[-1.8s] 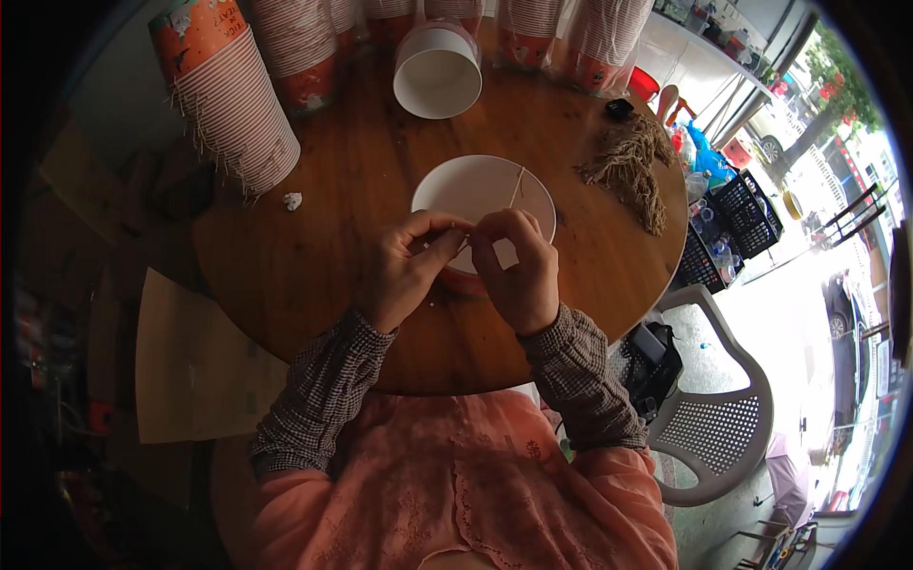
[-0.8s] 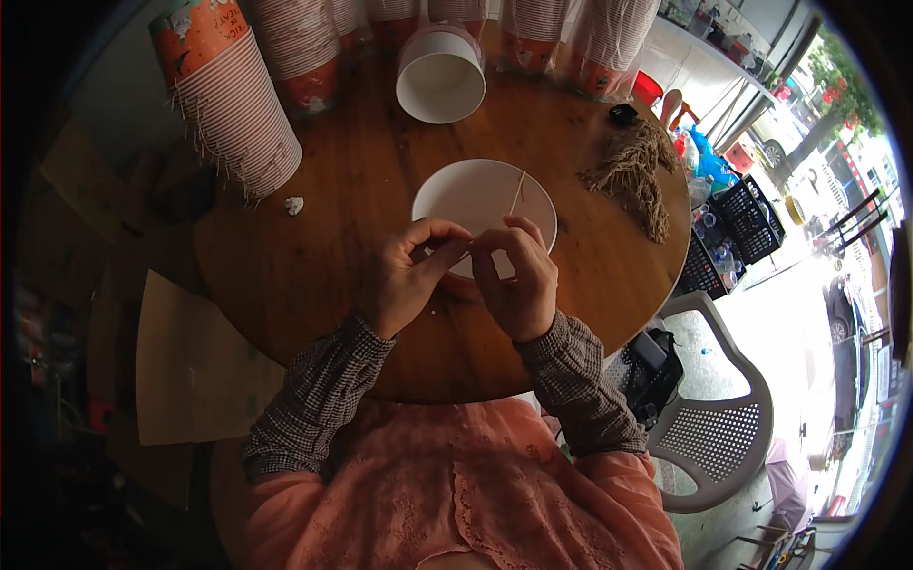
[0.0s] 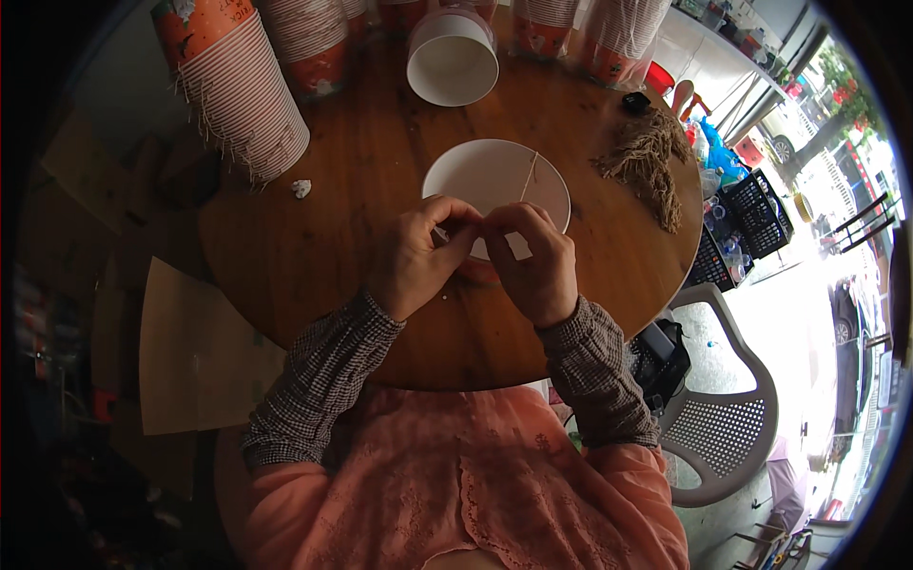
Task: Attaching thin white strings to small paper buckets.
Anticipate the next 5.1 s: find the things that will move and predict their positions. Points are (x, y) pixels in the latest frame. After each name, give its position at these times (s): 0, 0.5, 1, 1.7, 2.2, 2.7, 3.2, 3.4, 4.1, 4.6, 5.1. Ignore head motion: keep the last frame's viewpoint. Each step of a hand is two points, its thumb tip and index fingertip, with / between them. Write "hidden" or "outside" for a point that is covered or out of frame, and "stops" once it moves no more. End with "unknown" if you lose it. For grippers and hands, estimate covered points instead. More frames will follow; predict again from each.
orange paper bucket: (494, 198) (494, 198) (489, 190) (473, 186) (482, 184) (475, 192) (479, 194) (474, 190) (477, 196) (483, 203) (474, 216)
thin pale string: (526, 182) (531, 182) (520, 178) (485, 179) (497, 177) (490, 187) (501, 202) (491, 202) (494, 171) (513, 171) (489, 202)
left hand: (476, 230)/(478, 219) (475, 230)/(478, 218) (470, 228)/(470, 206) (478, 213)/(468, 179) (488, 223)/(488, 194) (484, 233)/(485, 216) (476, 242)/(475, 234) (466, 219)/(469, 199) (465, 217)/(465, 212) (474, 216)/(480, 210) (459, 234)/(455, 233)
right hand: (491, 236)/(494, 225) (499, 232)/(496, 223) (496, 233)/(491, 225) (490, 239)/(495, 206) (510, 223)/(507, 209) (513, 206)/(517, 197) (515, 193)/(517, 188) (516, 194)/(518, 187) (493, 218)/(479, 205) (495, 214)/(491, 200) (523, 191)/(522, 185)

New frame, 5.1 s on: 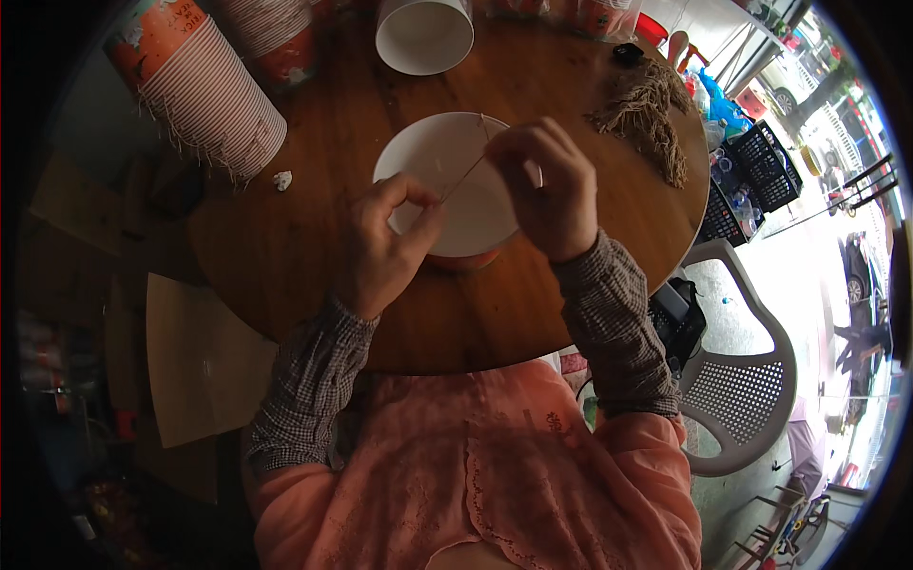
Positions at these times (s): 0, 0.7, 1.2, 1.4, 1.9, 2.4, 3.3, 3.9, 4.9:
orange paper bucket: (451, 188) (473, 174) (438, 158) (328, 26) (153, 8) (164, 32) (157, 29) stops
thin pale string: (468, 171) (494, 205) (423, 197) hidden hidden hidden hidden hidden hidden
crumpled white tissue: (282, 181) (282, 181) (282, 181) (282, 181) (282, 181) (282, 181) (334, 127) (369, 97) hidden
left hand: (440, 210)/(436, 208) (446, 226)/(442, 223) (385, 179)/(390, 169) (237, 56)/(235, 47) (131, 60)/(133, 68) unknown
right hand: (505, 155)/(502, 149) (549, 187)/(551, 177) (516, 231)/(505, 211) (521, 185)/(513, 171) (489, 205)/(483, 196) (487, 222)/(480, 211) (544, 160)/(539, 156) (522, 166)/(519, 161) (534, 160)/(528, 154)

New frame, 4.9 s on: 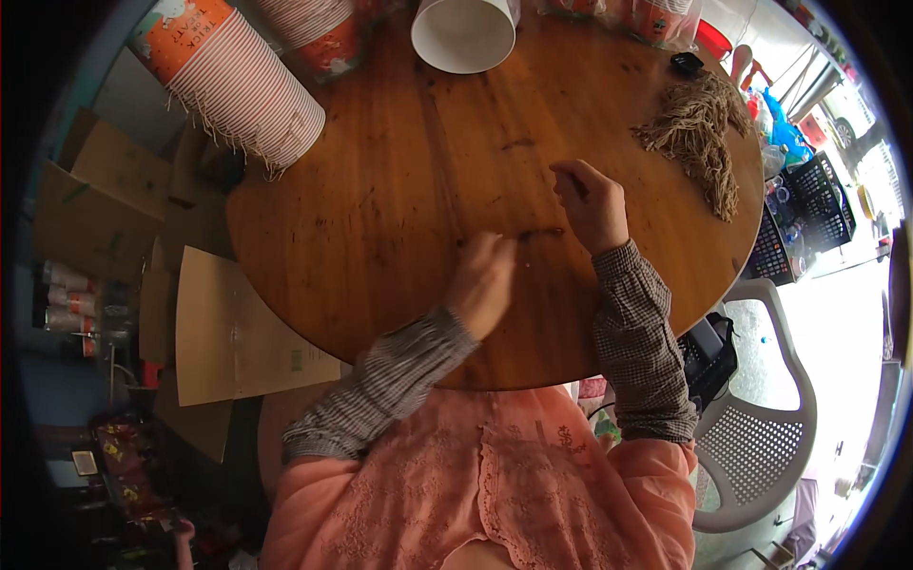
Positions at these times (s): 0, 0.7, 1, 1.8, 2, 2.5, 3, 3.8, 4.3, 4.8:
crumpled white tissue: hidden hidden (549, 285) (631, 266) (446, 188) hidden hidden hidden (304, 180) (304, 180)
short stack of paper buckets in a plastic sleeve: (465, 17) (465, 17) (465, 17) (465, 17) (465, 17) (465, 17) (459, 13) (462, 43) (464, 82) (464, 82)
orange paper bucket: (462, 34) (462, 34) (462, 34) (462, 34) (462, 34) (462, 34) (454, 41) (458, 76) (447, 138) (447, 138)
left hand: (503, 264)/(511, 248) (582, 253)/(585, 247) (544, 286)/(550, 275) (616, 263)/(618, 255) (435, 194)/(440, 183) (372, 100)/(355, 76) (382, 12)/(411, 15) (380, 48)/(412, 43) (354, 131)/(362, 121) (402, 207)/(411, 201)
right hand: (561, 175)/(556, 168) (642, 158)/(637, 154) (633, 156)/(628, 151) (666, 154)/(657, 150) (660, 153)/(653, 148) (676, 142)/(673, 137) (644, 140)/(640, 133) (509, 19)/(489, 26) (648, 108)/(646, 103) (660, 137)/(658, 133)

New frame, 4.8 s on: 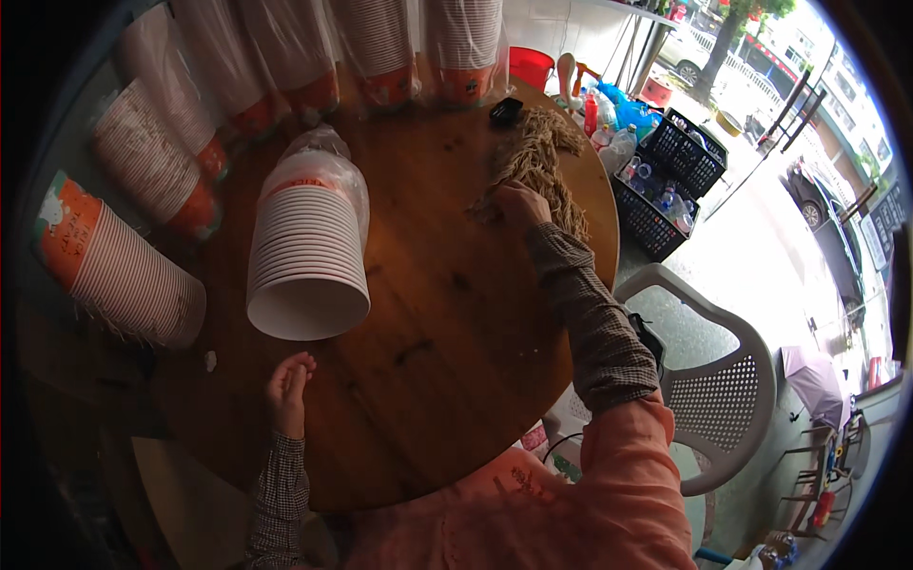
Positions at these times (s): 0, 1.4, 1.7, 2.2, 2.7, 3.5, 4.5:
thin pale string: hidden (419, 298) (417, 295) (410, 303) (410, 304) (401, 312) (410, 316)
left hand: (299, 361)/(306, 351) (339, 336)/(338, 335) (333, 341)/(341, 345) (338, 340)/(344, 358) (330, 348)/(336, 352) (325, 357)/(332, 364) (366, 320)/(353, 301)
right hand: (502, 202)/(500, 199) (360, 334)/(358, 330) (364, 338)/(363, 337) (360, 346)/(358, 341) (356, 351)/(355, 345) (352, 364)/(351, 358) (392, 269)/(387, 274)

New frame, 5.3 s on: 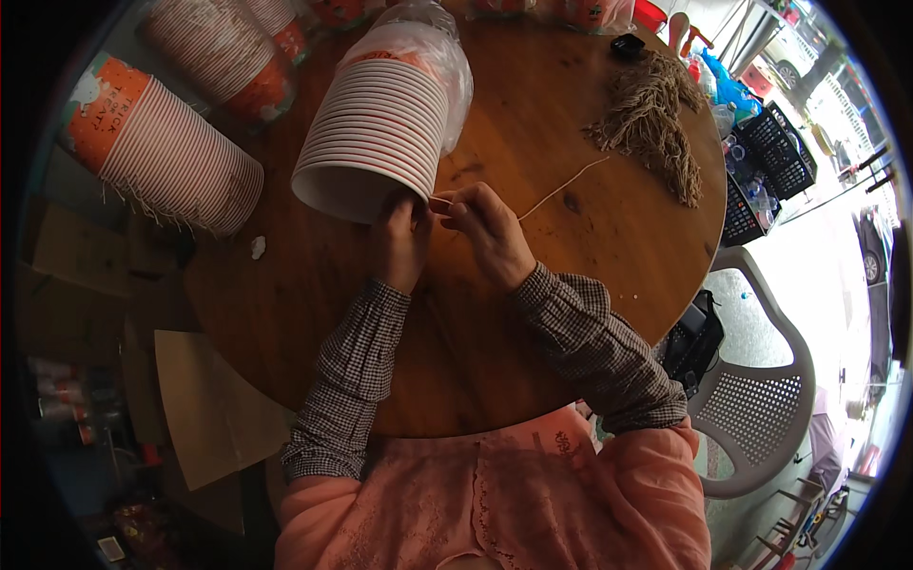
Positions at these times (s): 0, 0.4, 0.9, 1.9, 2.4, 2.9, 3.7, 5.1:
short stack of paper buckets in a plastic sleeve: (384, 118) (383, 109) (383, 92) (387, 65) stops
orange paper bucket: (359, 192) (360, 180) (368, 160) (386, 141) (406, 146) (375, 212) (357, 214) (390, 227)
thin pale string: (525, 215) (525, 215) (528, 210) (497, 230) (506, 227) (568, 181) (489, 271) (491, 301)
left hand: (429, 209)/(423, 193) (434, 189)/(435, 183) (446, 181)/(443, 169) (344, 178)/(334, 175) (367, 211)/(349, 209) (281, 237)/(275, 224) (352, 264)/(350, 254) (345, 278)/(348, 242)
right hand: (456, 204)/(448, 203) (459, 192)/(448, 193) (466, 173)/(456, 173) (479, 134)/(470, 139) (526, 133)/(511, 137) (508, 156)/(497, 156) (419, 349)/(403, 339) (404, 337)/(396, 333)

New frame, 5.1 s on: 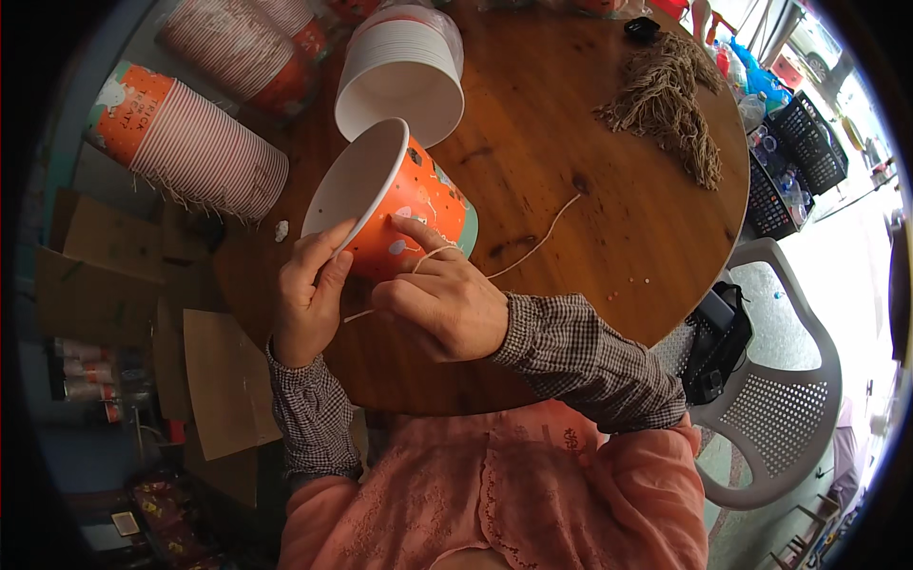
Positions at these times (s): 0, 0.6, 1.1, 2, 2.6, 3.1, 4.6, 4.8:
orange paper bucket: (389, 204) (364, 199) (388, 177) (355, 210) (368, 208) (376, 199) (361, 212) (360, 201)
thin pale string: (484, 274) (471, 275) (478, 268) (464, 283) (474, 285) (481, 280) (519, 261) (523, 257)
left hand: (346, 251)/(350, 218) (354, 243)/(360, 215) (341, 255)/(346, 235) (352, 258)/(344, 244) (370, 256)/(368, 240) (383, 265)/(385, 239) (383, 253)/(380, 217) (391, 244)/(391, 228)
right hand: (398, 307)/(387, 301) (403, 313)/(388, 312) (404, 303)/(388, 297) (395, 328)/(384, 325) (396, 319)/(385, 316) (401, 314)/(389, 310) (417, 245)/(419, 237) (417, 241)/(415, 224)

